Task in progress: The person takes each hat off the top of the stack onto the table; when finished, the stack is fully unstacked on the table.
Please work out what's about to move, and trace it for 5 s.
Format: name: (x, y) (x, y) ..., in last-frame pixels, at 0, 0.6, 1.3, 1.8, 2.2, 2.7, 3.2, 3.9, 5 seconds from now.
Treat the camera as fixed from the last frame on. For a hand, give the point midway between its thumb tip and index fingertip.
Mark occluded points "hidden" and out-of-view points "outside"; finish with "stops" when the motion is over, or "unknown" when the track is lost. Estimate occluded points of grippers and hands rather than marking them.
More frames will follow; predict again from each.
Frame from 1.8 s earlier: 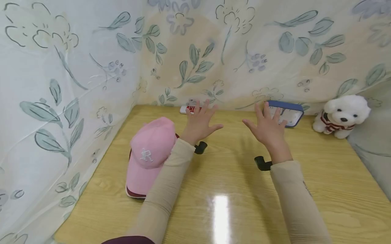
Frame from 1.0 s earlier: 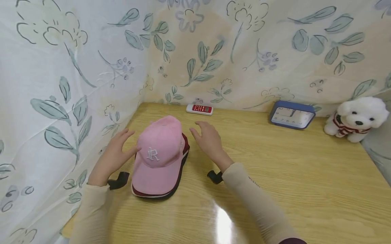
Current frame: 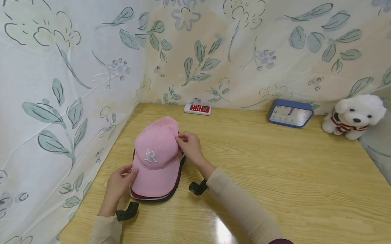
pink baseball cap: (156, 156) (158, 148) (232, 143) (274, 163) (279, 172) (277, 173) (281, 172) stops
left hand: (135, 168) (137, 156) (206, 147) (248, 167) (255, 178) (253, 182) (227, 154) (140, 155) (135, 180)
right hand: (176, 137) (182, 125) (260, 119) (305, 139) unknown

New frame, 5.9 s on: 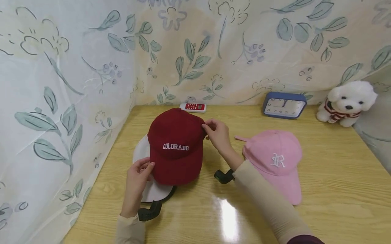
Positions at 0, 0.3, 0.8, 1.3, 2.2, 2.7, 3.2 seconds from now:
dark red Colorado cap: (177, 146) (196, 144) (217, 153) (215, 158) (214, 152) stops
white Colorado cap: (143, 155) (143, 155) (143, 155) (143, 155) (143, 155) (150, 162) (148, 161)
left hand: (153, 162) (173, 156) (195, 163) (195, 170) (134, 164) (131, 179) (134, 175)
right hand: (203, 125) (225, 123) (245, 137) (243, 140) (187, 138) (176, 146) (174, 146)

